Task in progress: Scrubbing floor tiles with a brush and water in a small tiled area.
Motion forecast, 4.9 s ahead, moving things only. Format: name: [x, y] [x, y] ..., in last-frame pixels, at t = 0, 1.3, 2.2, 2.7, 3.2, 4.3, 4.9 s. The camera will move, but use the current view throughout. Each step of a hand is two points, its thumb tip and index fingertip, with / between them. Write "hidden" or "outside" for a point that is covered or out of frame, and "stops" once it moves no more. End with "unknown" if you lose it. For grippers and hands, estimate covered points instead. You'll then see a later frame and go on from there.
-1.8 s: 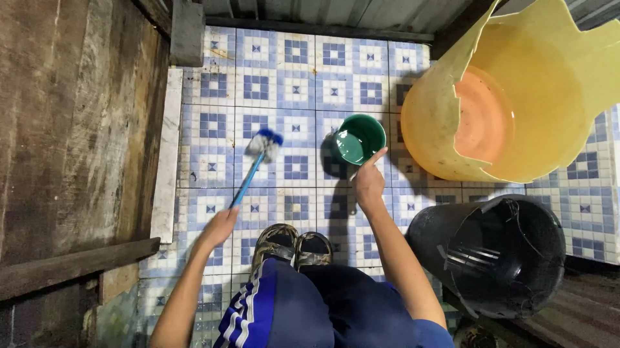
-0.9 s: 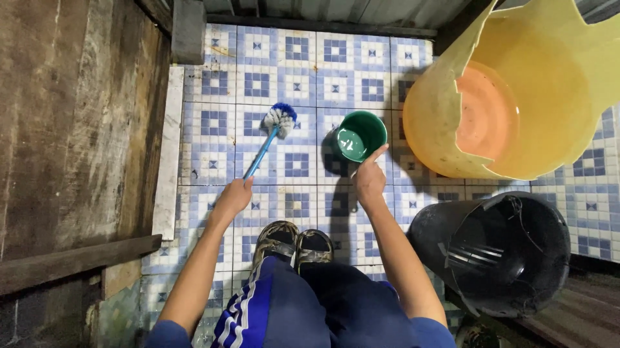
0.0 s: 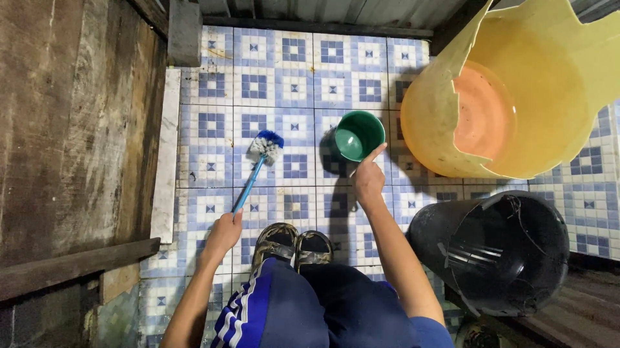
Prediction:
blue long-handled scrub brush: [259, 164] [255, 136] [257, 160] [256, 161] [259, 158] [254, 165] [255, 166]
left hand: [240, 213]/[239, 229] [239, 175]/[239, 191] [233, 201]/[233, 221] [232, 208]/[230, 229] [231, 206]/[229, 224] [227, 213]/[226, 233] [231, 210]/[227, 230]

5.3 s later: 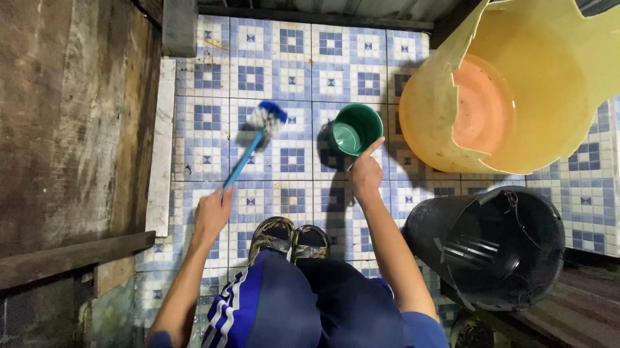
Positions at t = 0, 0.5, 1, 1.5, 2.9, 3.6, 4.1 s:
blue long-handled scrub brush: [257, 139] [254, 142] [253, 144] [255, 135] [251, 159] [260, 146] [249, 155]
left hand: [233, 189]/[231, 205] [228, 185]/[220, 203] [227, 184]/[221, 203] [231, 177]/[226, 192] [227, 201]/[222, 216] [238, 190]/[237, 211] [226, 197]/[223, 213]

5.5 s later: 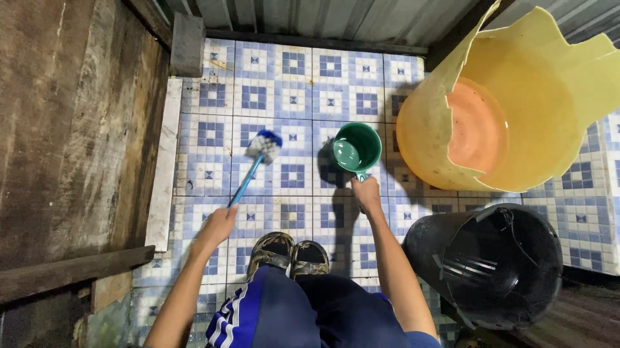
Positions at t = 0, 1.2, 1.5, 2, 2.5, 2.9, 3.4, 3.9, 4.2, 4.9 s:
blue long-handled scrub brush: [256, 164] [267, 157] [251, 187] [252, 178] [257, 165] [265, 153] [258, 157] [262, 151] [244, 181] [246, 175]
left hand: [239, 206]/[236, 224] [246, 201]/[240, 212] [228, 234]/[223, 251] [231, 224]/[232, 243] [236, 209]/[238, 228] [248, 193]/[245, 209] [237, 196]/[232, 211] [246, 191]/[243, 208] [218, 225]/[216, 244] [226, 215]/[222, 240]

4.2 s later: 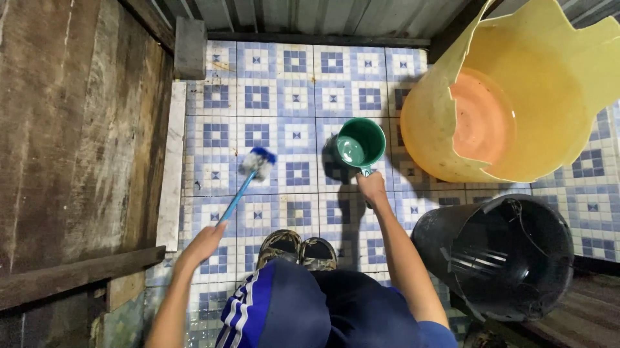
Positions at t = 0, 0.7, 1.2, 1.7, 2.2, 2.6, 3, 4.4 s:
blue long-handled scrub brush: [249, 179] [251, 173] [248, 179] [258, 168] [270, 152] [257, 165] [256, 183] [275, 149]
left hand: [225, 223]/[224, 242] [232, 213]/[230, 237] [226, 221]/[225, 243] [236, 212]/[234, 233] [251, 195]/[248, 212] [239, 205]/[236, 223] [239, 230]/[235, 244] [260, 190]/[257, 207]

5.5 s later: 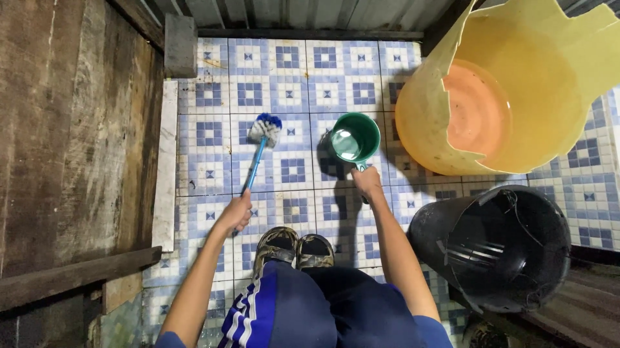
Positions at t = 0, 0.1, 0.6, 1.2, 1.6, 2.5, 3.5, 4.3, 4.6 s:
blue long-handled scrub brush: [260, 150] [257, 165] [258, 147] [248, 157] [261, 150] [245, 188] [278, 123] [246, 166] [255, 151]
left hand: [247, 191]/[248, 210] [242, 208]/[243, 230] [246, 185]/[247, 206] [233, 195]/[236, 217] [243, 186]/[240, 209] [232, 228]/[228, 257] [259, 158]/[251, 179] [228, 205]/[222, 230] [236, 189]/[235, 213]
right hand: [350, 172]/[356, 175] [350, 172]/[356, 175] [352, 170]/[358, 174] [351, 171]/[358, 174] [351, 171]/[357, 175] [352, 172]/[358, 176] [351, 172]/[355, 178] [360, 168]/[366, 181] [358, 162]/[361, 174]

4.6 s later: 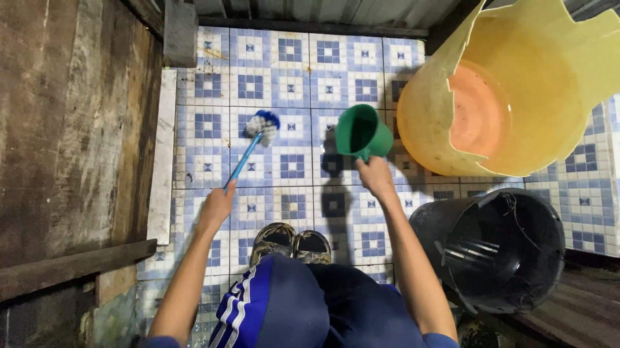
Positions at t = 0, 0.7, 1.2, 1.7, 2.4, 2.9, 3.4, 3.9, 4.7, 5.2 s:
blue long-handled scrub brush: [254, 144] [245, 140] [244, 148] [237, 171] [239, 151] [241, 171] [245, 166] [244, 150] [248, 163] [254, 162]
left hand: [234, 183]/[231, 206] [230, 177]/[227, 201] [231, 187]/[226, 212] [223, 214]/[223, 242] [226, 190]/[223, 215] [231, 214]/[229, 241] [236, 206]/[231, 231] [235, 189]/[235, 214] [240, 205]/[235, 227] [239, 202]/[232, 224]
right hand: [358, 160]/[361, 172] [358, 164]/[360, 174] [363, 176]/[365, 184] [364, 175]/[366, 183] [357, 172]/[364, 182] [358, 171]/[365, 179] [359, 173]/[367, 180] [357, 174]/[366, 180] [359, 170]/[370, 176] [360, 170]/[369, 177]

